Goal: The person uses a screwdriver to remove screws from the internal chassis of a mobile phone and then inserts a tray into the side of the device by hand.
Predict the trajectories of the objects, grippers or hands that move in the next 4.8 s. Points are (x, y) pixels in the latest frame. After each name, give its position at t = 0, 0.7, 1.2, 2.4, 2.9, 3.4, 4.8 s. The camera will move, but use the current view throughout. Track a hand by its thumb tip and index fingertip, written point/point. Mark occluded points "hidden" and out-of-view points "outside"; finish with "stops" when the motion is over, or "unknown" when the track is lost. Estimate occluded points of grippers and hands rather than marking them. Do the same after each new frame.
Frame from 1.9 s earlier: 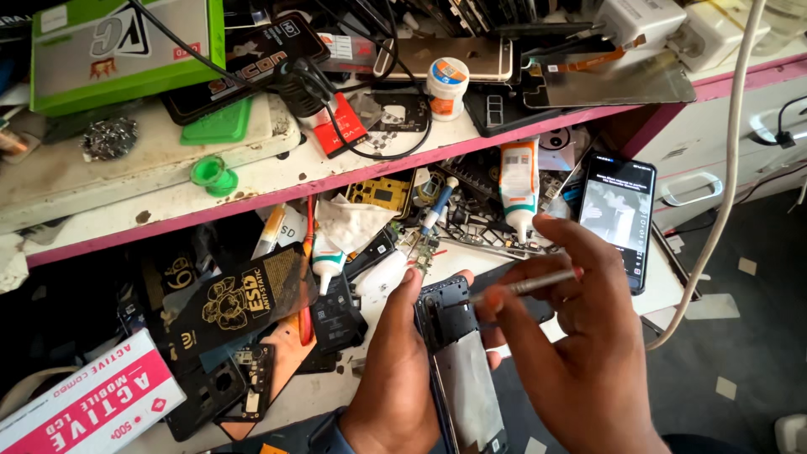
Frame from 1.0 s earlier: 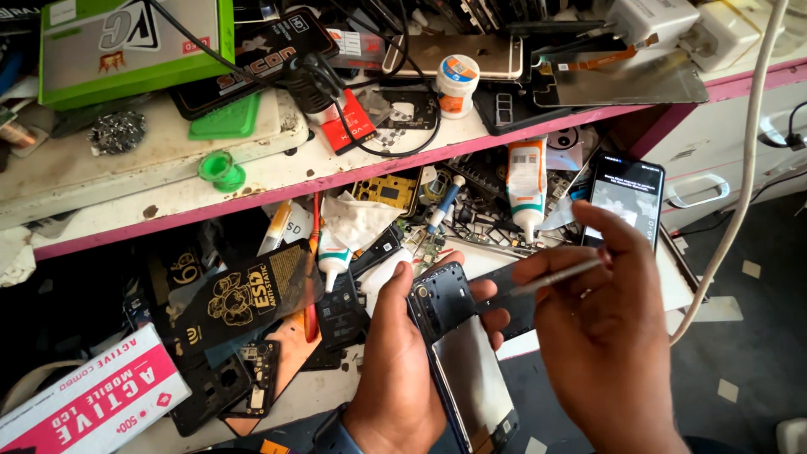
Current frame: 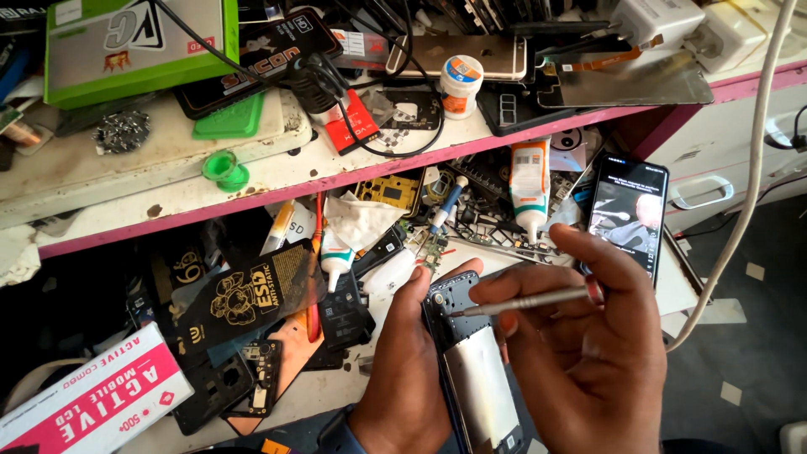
silver screwdriver with red cap: (530, 301) (508, 318) (528, 304) (527, 296) (593, 280) (530, 296) (538, 290)
left hand: (416, 277)/(478, 268) (407, 275)/(477, 271) (400, 275)/(479, 284) (415, 276)/(479, 277) (420, 275)/(481, 281) (418, 270)/(484, 277) (415, 269)/(480, 282)
right hand: (515, 320)/(567, 234) (494, 340)/(511, 283) (514, 324)/(540, 241) (507, 318)/(553, 224) (578, 287)/(665, 191) (517, 309)/(572, 216) (535, 312)/(577, 227)

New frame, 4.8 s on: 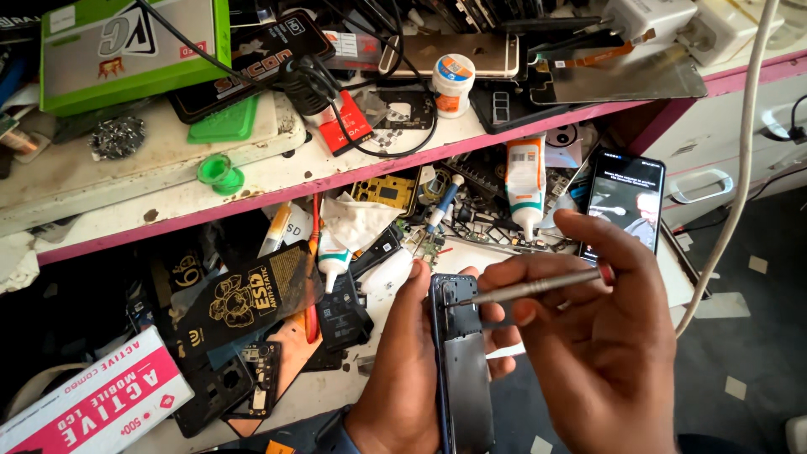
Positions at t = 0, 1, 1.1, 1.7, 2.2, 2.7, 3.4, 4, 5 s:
dark blue phone with exposed chassis: (463, 368) (458, 360) (457, 359) (452, 361) (469, 366) (475, 375) (468, 376) (473, 381) (463, 373)
silver screwdriver with red cap: (532, 288) (573, 279) (569, 277) (555, 281) (539, 285) (552, 293) (549, 280) (541, 283) (541, 278)
left hand: (411, 269)/(476, 281) (401, 268)/(462, 267) (394, 268)/(458, 265) (391, 267)/(450, 262) (411, 271)/(484, 265) (431, 278)/(499, 275) (419, 270)/(489, 274) (432, 275)/(488, 270) (426, 269)/(476, 265)
right hand: (529, 309)/(570, 224) (561, 302)/(624, 213) (552, 296)/(606, 213) (539, 303)/(581, 214) (521, 295)/(601, 219) (521, 299)/(588, 239) (538, 282)/(576, 230) (543, 303)/(569, 228) (521, 281)/(560, 228)

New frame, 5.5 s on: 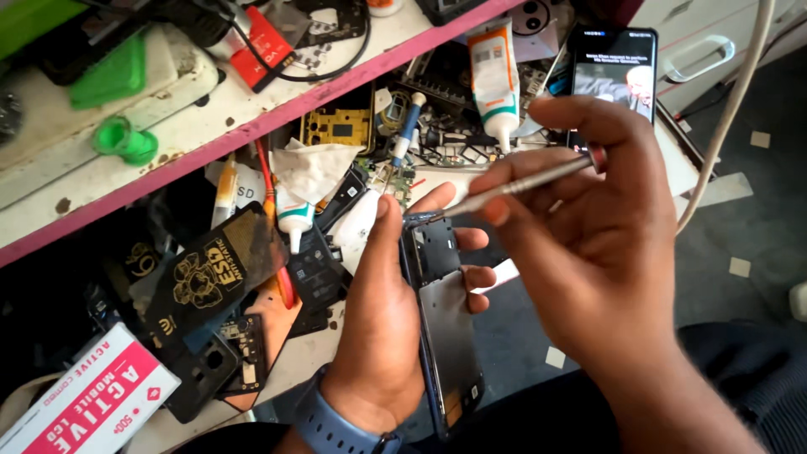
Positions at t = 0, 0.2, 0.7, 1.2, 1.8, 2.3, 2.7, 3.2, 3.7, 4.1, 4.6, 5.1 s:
dark blue phone with exposed chassis: (444, 322) (440, 319) (440, 315) (430, 312) (435, 320) stops
silver screwdriver with red cap: (520, 185) (515, 187) (516, 185) (552, 173) (503, 193) (503, 195) (506, 193) (504, 193) (505, 194) (498, 197) (502, 194) (517, 190)
left hand: (377, 205)/(452, 192) (376, 206)/(448, 193) (373, 204)/(449, 196) (351, 209)/(427, 195) (356, 208)/(448, 192) (355, 207)/(447, 194) (356, 210)/(448, 194) (356, 207)/(448, 194) (355, 208)/(445, 197) (360, 207)/(457, 190) (358, 209)/(451, 195) (358, 209)/(447, 199)
right hand: (493, 199)/(548, 117) (489, 206)/(543, 120) (493, 203)/(548, 107) (540, 185)/(628, 63) (495, 209)/(559, 93) (501, 209)/(561, 96) (499, 207)/(561, 89) (497, 208)/(558, 92) (500, 213)/(559, 102) (481, 234)/(535, 113) (491, 224)/(542, 109) (504, 221)/(577, 100)

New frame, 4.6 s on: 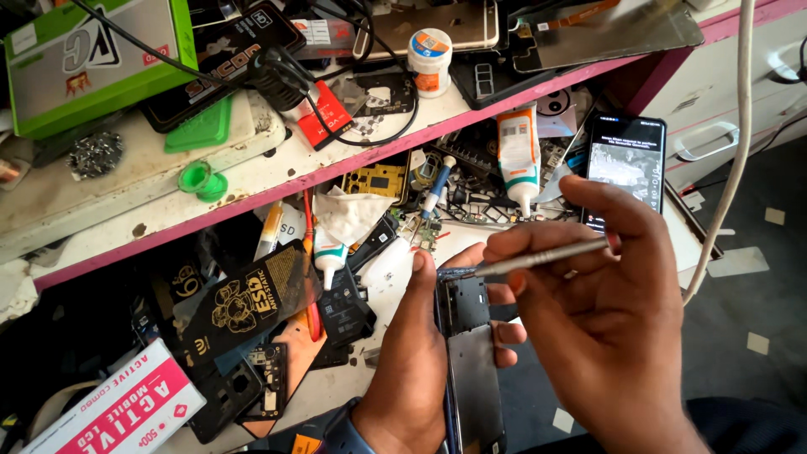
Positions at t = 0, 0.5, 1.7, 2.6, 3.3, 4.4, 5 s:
dark blue phone with exposed chassis: (470, 363) (472, 364) (423, 337) (257, 314) (331, 319) (389, 335) (389, 313)
silver screwdriver with red cap: (540, 257) (554, 255) (629, 243) (471, 264) (508, 249) (534, 233) (584, 264)
left hand: (411, 258)/(487, 249) (411, 257)/(483, 252) (323, 231)/(417, 228) (118, 245)/(235, 206) (225, 240)/(320, 226) (309, 248)/(422, 238) (282, 242)/(378, 213)
right hand: (528, 281)/(577, 192) (541, 280)/(607, 190) (602, 242)/(711, 182) (477, 272)/(468, 248) (524, 243)/(523, 190) (502, 272)/(572, 164) (532, 340)/(627, 209)

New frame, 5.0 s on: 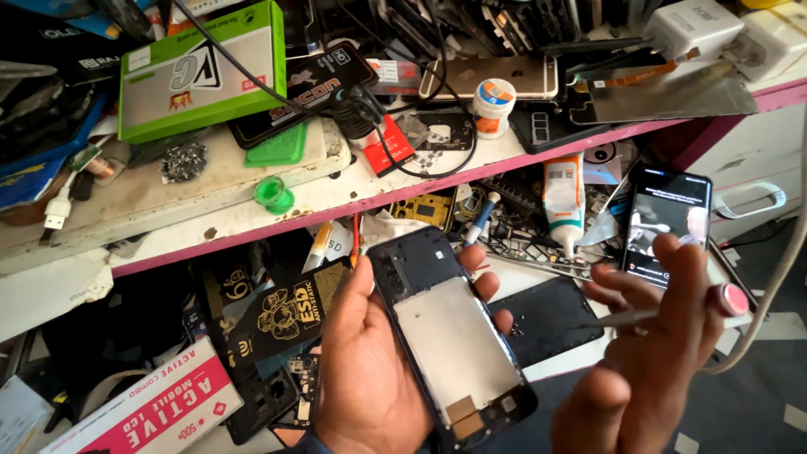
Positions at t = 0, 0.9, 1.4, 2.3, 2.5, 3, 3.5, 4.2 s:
dark blue phone with exposed chassis: (450, 338) (452, 283) (455, 287) (452, 286) (448, 285) stops
silver screwdriver with red cap: (656, 314) (601, 323) (559, 342) (549, 327) (544, 326) (550, 323) stops
left hand: (357, 261)/(446, 243) (372, 278)/(457, 238) (372, 285)/(466, 249) (377, 284)/(468, 254) (376, 282)/(479, 255) (376, 288)/(469, 254) (379, 279)/(480, 248) (381, 287)/(461, 250)
right hand: (611, 381)/(695, 265) (559, 343)/(740, 256) (538, 348)/(620, 278) (542, 349)/(577, 273) (537, 344)/(579, 271) (548, 347)/(587, 259) (552, 341)/(597, 247) (533, 333)/(597, 237)

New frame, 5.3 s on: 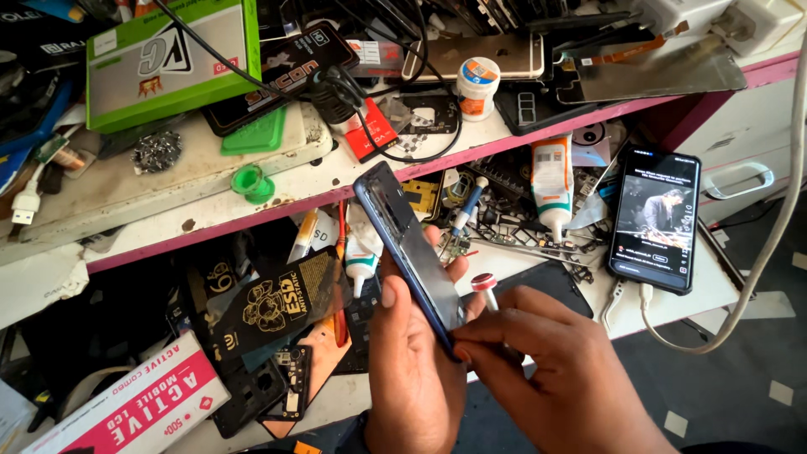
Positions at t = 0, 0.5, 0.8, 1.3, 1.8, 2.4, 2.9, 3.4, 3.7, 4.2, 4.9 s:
dark blue phone with exposed chassis: (411, 259) (398, 258) (398, 260) (400, 262) (395, 267) stops
silver screwdriver with red cap: (492, 306) (553, 271) (545, 277) (628, 264) (560, 259) (632, 255) (574, 254) (526, 307) (519, 311) (497, 339) (508, 329)
left hand: (378, 283)/(415, 233) (363, 282)/(397, 225) (359, 280)/(400, 227) (361, 282)/(406, 230) (346, 273)/(403, 230) (331, 272)/(403, 235) (331, 274)/(415, 235) (317, 281)/(424, 237) (320, 281)/(427, 241) (319, 289)/(411, 244) (321, 277)/(420, 241)
right hand: (471, 357)/(467, 339) (529, 314)/(523, 299) (528, 306)/(521, 293) (599, 268)/(651, 229) (557, 283)/(592, 209) (606, 263)/(699, 230) (555, 284)/(645, 203) (502, 337)/(590, 238) (496, 343)/(579, 241) (484, 368)/(530, 297) (509, 357)/(536, 284)

